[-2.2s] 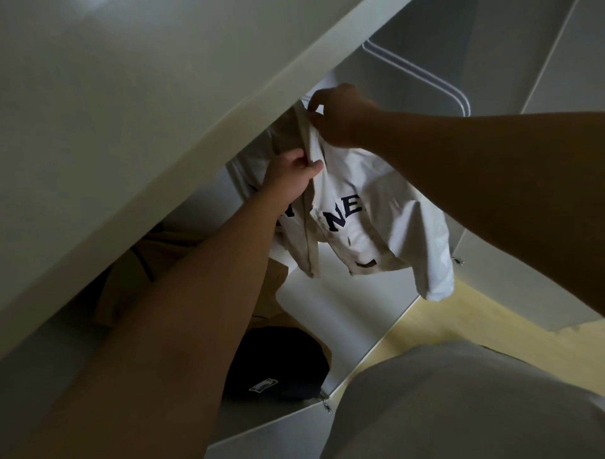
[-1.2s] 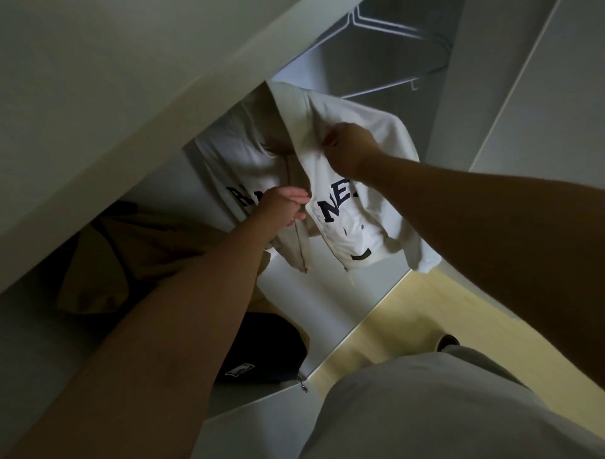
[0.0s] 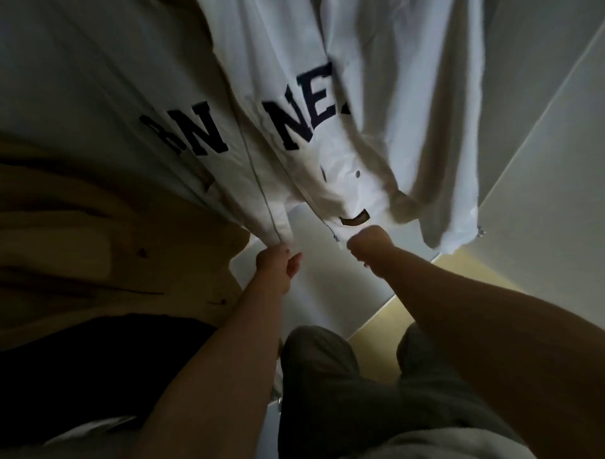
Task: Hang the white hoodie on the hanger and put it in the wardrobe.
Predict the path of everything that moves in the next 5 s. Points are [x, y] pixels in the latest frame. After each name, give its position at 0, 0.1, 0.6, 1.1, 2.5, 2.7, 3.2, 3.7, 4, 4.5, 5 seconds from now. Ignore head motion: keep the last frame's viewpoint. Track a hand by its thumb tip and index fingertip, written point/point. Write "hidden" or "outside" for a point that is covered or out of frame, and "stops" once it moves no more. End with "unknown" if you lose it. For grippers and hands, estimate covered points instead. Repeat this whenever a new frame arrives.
white zip jacket with navy lettering: [293, 118] [291, 123] [325, 169] [333, 182] [315, 195] [315, 198] [316, 200] [318, 199] [318, 200] [316, 206] [302, 190]
left hand: [282, 251]/[292, 251] [277, 253]/[281, 254] [293, 247]/[298, 242] [331, 261]/[330, 252] [320, 260]/[319, 262] [320, 256]/[319, 259] [320, 255]/[319, 255] [325, 256]/[321, 265] [321, 258]/[316, 263] [315, 265]/[310, 266] [309, 255]/[306, 255]
right hand: [354, 244]/[351, 246] [350, 252]/[350, 249] [340, 238]/[339, 239] [356, 237]/[351, 241] [334, 272]/[336, 267] [331, 270]/[336, 267] [329, 268]/[332, 266] [329, 268]/[334, 268] [325, 269]/[332, 269] [322, 273]/[326, 270] [317, 247]/[318, 248]

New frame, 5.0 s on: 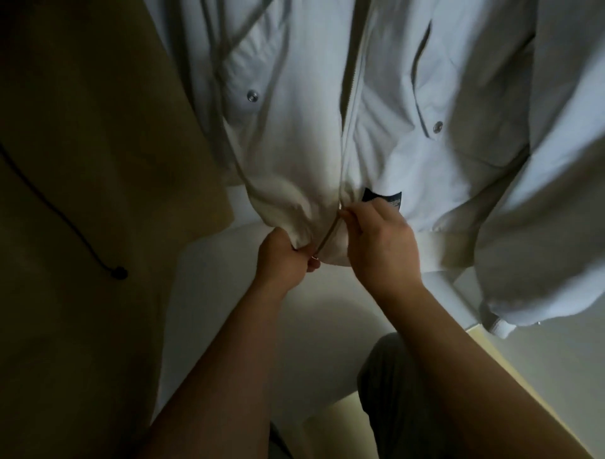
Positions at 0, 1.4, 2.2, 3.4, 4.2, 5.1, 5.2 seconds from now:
white zip jacket with navy lettering: [369, 118] outside outside outside outside outside outside
left hand: [314, 244]/[308, 244] [345, 162]/[334, 179] [381, 27]/[357, 60] outside outside unknown
right hand: [352, 217]/[353, 221] [400, 35]/[404, 50] outside unknown

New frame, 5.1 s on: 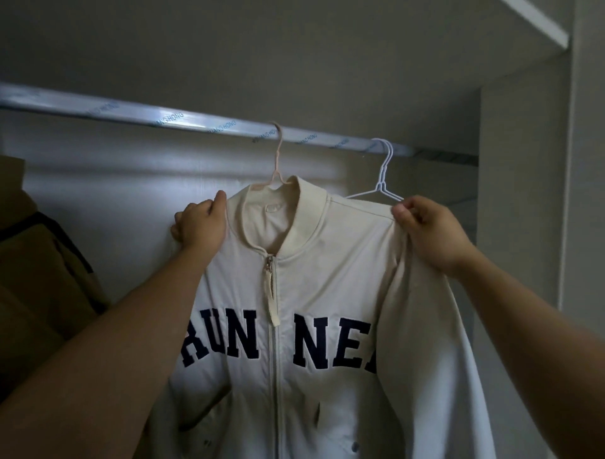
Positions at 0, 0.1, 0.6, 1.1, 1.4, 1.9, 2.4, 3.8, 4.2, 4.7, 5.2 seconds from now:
white zip jacket with navy lettering: [312, 326] [315, 323] [304, 329] [299, 329] [311, 327] [306, 333] [316, 334] [308, 334] [311, 334] [309, 335] [287, 327]
pink hanger: [276, 178] [276, 178] [270, 168] [268, 175] [271, 160] [265, 176] [269, 178] [268, 176] [267, 176] [269, 164] [267, 177]
left hand: [215, 194]/[219, 218] [215, 200]/[220, 223] [307, 173]/[279, 206] [318, 190]/[303, 204] [328, 183]/[310, 186] [328, 195]/[310, 202] [320, 179]/[308, 199] [313, 194]/[323, 197] [338, 198]/[322, 205] [305, 177]/[309, 180] [193, 210]/[204, 214]
right hand: [394, 207]/[395, 220] [393, 202]/[391, 217] [391, 207]/[386, 227] [376, 233]/[369, 232] [383, 227]/[378, 233] [404, 258]/[426, 269] [389, 215]/[384, 245] [402, 234]/[397, 238] [415, 231]/[411, 228] [341, 206]/[344, 215] [304, 202]/[312, 203]

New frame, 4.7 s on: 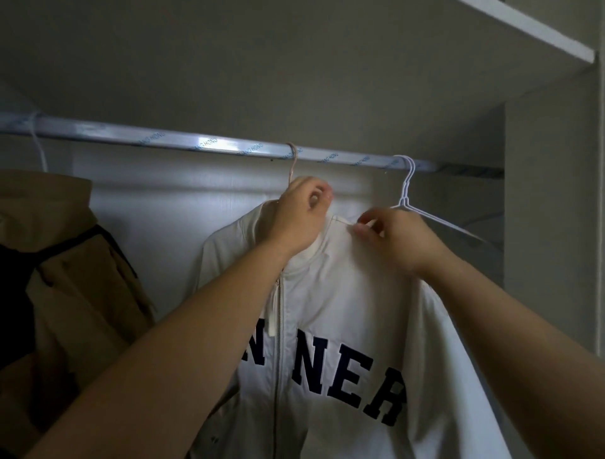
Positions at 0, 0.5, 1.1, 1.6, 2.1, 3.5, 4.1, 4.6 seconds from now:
white zip jacket with navy lettering: [326, 345] [308, 337] [306, 334] [308, 337] [306, 350] [191, 374] [140, 293] [140, 293]
pink hanger: [291, 182] [289, 193] [289, 193] [289, 193] [287, 184] [132, 151] [133, 174] [133, 174]
white wire hanger: [410, 209] [410, 209] [410, 209] [410, 209] [410, 209] [410, 209] [410, 209] [407, 233]
left hand: [325, 193]/[328, 196] [223, 223]/[233, 227] [193, 220]/[203, 243] [204, 220]/[203, 233] [285, 171]/[282, 169] [124, 163]/[129, 170] [319, 204]/[313, 211] [391, 278]/[401, 253]
right hand: [358, 221]/[362, 230] [324, 216]/[331, 218] [327, 212]/[344, 223] [333, 208]/[347, 219] [332, 246]/[343, 260] [139, 267]/[148, 271] [385, 228]/[380, 228] [473, 272]/[468, 258]

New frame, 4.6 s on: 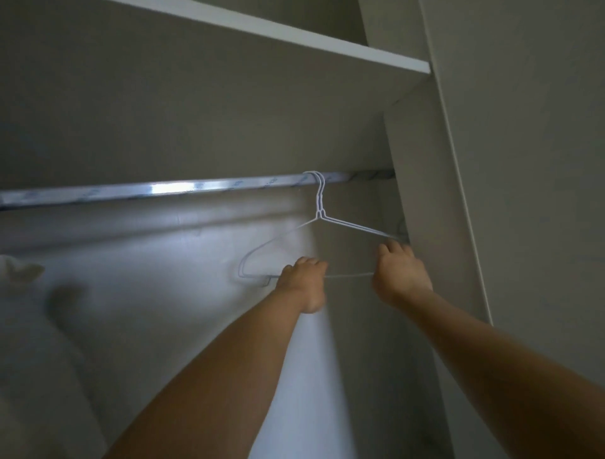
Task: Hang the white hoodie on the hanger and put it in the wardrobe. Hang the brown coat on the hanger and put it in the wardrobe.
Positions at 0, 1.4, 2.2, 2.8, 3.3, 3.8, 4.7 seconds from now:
white wire hanger: [321, 244] [297, 238] [257, 257] [389, 442] outside hidden hidden
left hand: [315, 291]/[324, 264] [280, 261]/[278, 239] [261, 217]/[266, 223] [387, 376]/[373, 377] outside unknown
right hand: [383, 271]/[380, 258] [349, 240]/[338, 231] [362, 291]/[361, 271] [430, 389]/[437, 445] unknown

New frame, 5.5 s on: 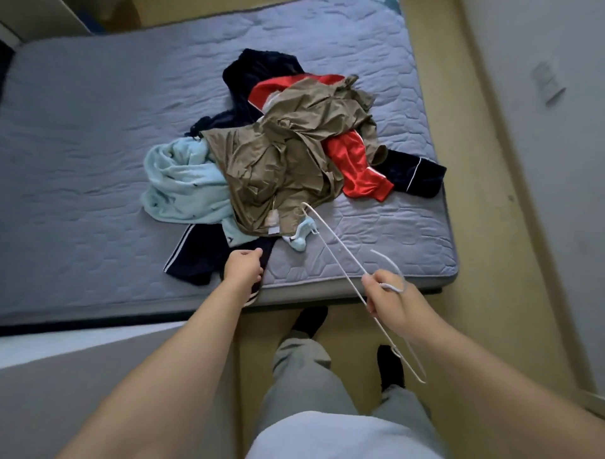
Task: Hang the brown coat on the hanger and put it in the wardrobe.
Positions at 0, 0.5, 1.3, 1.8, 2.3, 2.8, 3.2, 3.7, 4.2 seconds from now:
white wire hanger: [364, 289] [305, 224] [318, 191] [382, 176] [560, 163] [513, 230] [512, 153] outside outside
brown coat: [284, 151] [280, 154] [296, 133] [370, 147] [401, 162] [401, 167] [387, 208] [406, 186] [387, 174]
left hand: [258, 249]/[260, 257] [256, 210]/[255, 215] [277, 150]/[282, 139] [390, 21]/outside [461, 4]/outside outside [409, 170]/[429, 145] [421, 126]/[430, 143] [496, 71]/outside
right hand: [365, 276]/[373, 300] [307, 226]/[309, 242] [318, 185]/[317, 212] [391, 124]/[366, 142] [595, 101]/outside [529, 105]/[505, 125] [543, 63]/[598, 69] outside [558, 137]/outside

